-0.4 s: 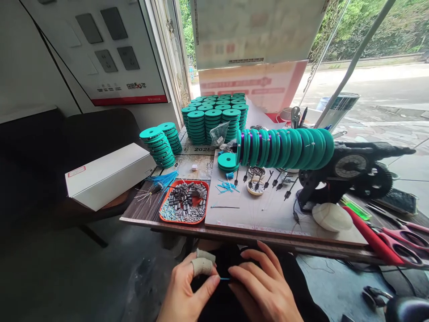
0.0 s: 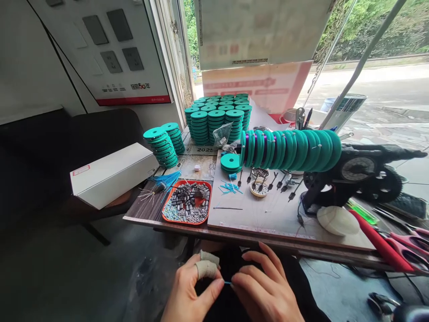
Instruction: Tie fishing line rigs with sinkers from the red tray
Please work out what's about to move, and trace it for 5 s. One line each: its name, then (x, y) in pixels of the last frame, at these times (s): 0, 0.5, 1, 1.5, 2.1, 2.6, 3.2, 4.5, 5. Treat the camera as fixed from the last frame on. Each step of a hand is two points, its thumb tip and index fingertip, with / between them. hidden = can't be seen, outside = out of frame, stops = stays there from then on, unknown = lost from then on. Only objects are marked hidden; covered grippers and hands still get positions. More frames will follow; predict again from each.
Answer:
thin blue tube on fishing line: (228, 283) (227, 266) (230, 261) (229, 257) (228, 254) (226, 250) (227, 251) hidden hidden
small metal sinker: hidden hidden hidden hidden (192, 203) (218, 242) (222, 246) hidden hidden
left hand: (223, 275)/(223, 286) (201, 232)/(202, 235) (194, 213)/(197, 216) (193, 207)/(198, 211) (192, 202)/(193, 196) (221, 239)/(208, 229) (222, 244)/(210, 234) (225, 249)/(224, 235) (219, 251)/(225, 231)
right hand: (238, 280)/(233, 285) (235, 262)/(232, 270) (239, 254)/(235, 266) (238, 253)/(237, 263) (235, 251)/(235, 261) (236, 253)/(234, 261) (235, 255)/(233, 263) (234, 226)/(232, 232) (238, 226)/(236, 232)

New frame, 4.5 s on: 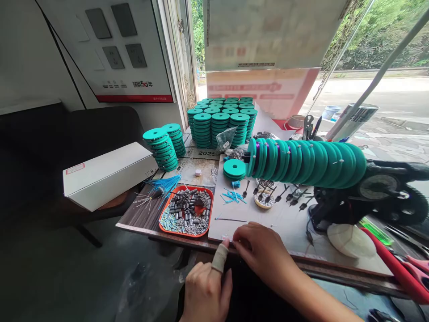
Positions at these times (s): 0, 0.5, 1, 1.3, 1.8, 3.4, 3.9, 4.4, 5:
left hand: (228, 269)/(227, 250) (221, 269)/(227, 245) (220, 270)/(228, 248) stops
right hand: (238, 241)/(235, 247) (242, 242)/(240, 248) (242, 240)/(240, 247) (242, 241)/(240, 247) (242, 240)/(239, 246) (287, 241)/(292, 249) (287, 270)/(291, 275) (286, 254)/(285, 261) (282, 261)/(284, 278)

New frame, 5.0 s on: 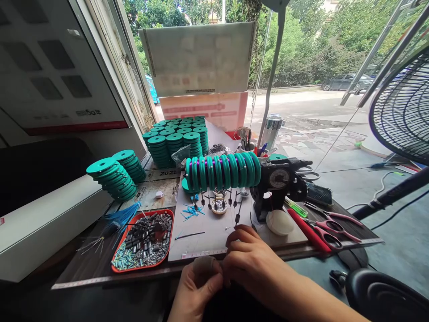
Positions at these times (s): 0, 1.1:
left hand: (225, 273)/(223, 279) (223, 276)/(200, 245)

